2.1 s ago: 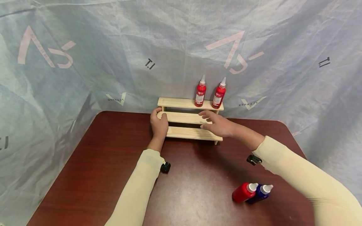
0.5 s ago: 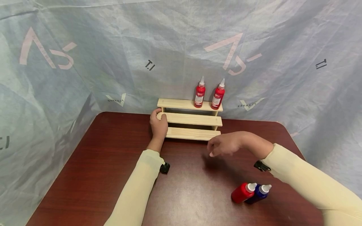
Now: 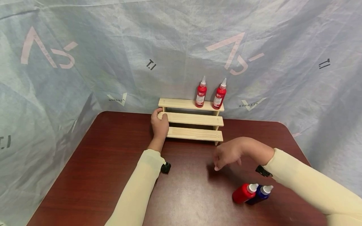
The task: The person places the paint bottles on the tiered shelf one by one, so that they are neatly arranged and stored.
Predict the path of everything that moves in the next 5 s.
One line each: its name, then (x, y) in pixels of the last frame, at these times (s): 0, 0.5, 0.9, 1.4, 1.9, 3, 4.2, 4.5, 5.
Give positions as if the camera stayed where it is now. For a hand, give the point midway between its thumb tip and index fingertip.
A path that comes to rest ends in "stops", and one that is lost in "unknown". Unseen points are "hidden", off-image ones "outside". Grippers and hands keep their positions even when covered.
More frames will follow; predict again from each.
red paint bottle: (244, 193) (244, 193) (244, 193) (244, 193) (244, 191) (236, 179) (222, 168) (216, 160) (210, 145)
right hand: (219, 169) (225, 180) (235, 189) (242, 193) (243, 192) (232, 177) (227, 165) (222, 158) (215, 143)

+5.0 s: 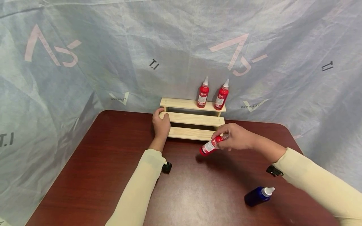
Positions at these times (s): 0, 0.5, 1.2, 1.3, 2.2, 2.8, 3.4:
red paint bottle: (212, 146) (211, 135) (212, 130) (213, 129) (207, 124) (200, 123) (196, 110)
right hand: (217, 144) (216, 131) (215, 122) (215, 121) (210, 115) (203, 114) (201, 102)

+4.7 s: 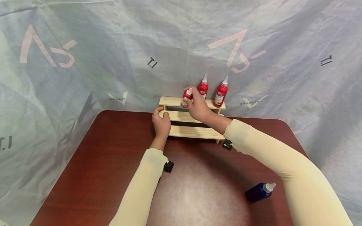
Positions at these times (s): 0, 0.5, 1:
right hand: (185, 95) (183, 91) (185, 85)

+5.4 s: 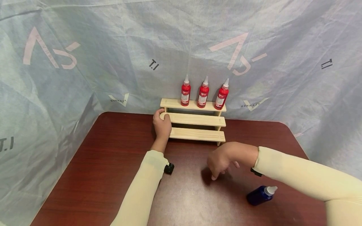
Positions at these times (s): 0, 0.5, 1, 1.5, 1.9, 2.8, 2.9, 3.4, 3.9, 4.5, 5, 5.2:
blue paint bottle: (261, 195) (261, 195) (261, 195) (261, 195) (262, 195) (260, 194) (259, 193) (249, 189) (234, 180) (216, 160) (209, 141) (210, 135)
right hand: (219, 177) (234, 185) (240, 191) (249, 196) (254, 201) (260, 200) (259, 200) (249, 191) (237, 178) (220, 157) (215, 135) (215, 127)

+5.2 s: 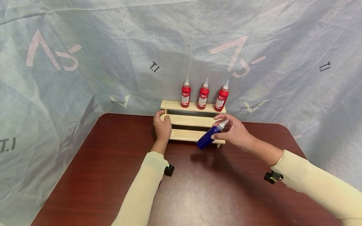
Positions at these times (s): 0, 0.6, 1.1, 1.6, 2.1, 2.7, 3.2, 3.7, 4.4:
blue paint bottle: (210, 136) (212, 129) (216, 133) (210, 129) (202, 127) (193, 124) (188, 121) (182, 116) (178, 108)
right hand: (215, 129) (216, 118) (215, 117) (209, 112) (200, 109) (193, 104) (187, 109) (183, 109) (179, 103)

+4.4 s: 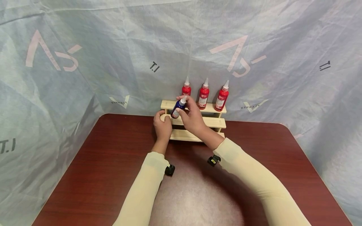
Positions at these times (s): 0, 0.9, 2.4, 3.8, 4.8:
blue paint bottle: (179, 109) (175, 102) (170, 93) stops
right hand: (179, 103) (174, 98) (170, 91) (172, 87) (183, 115)

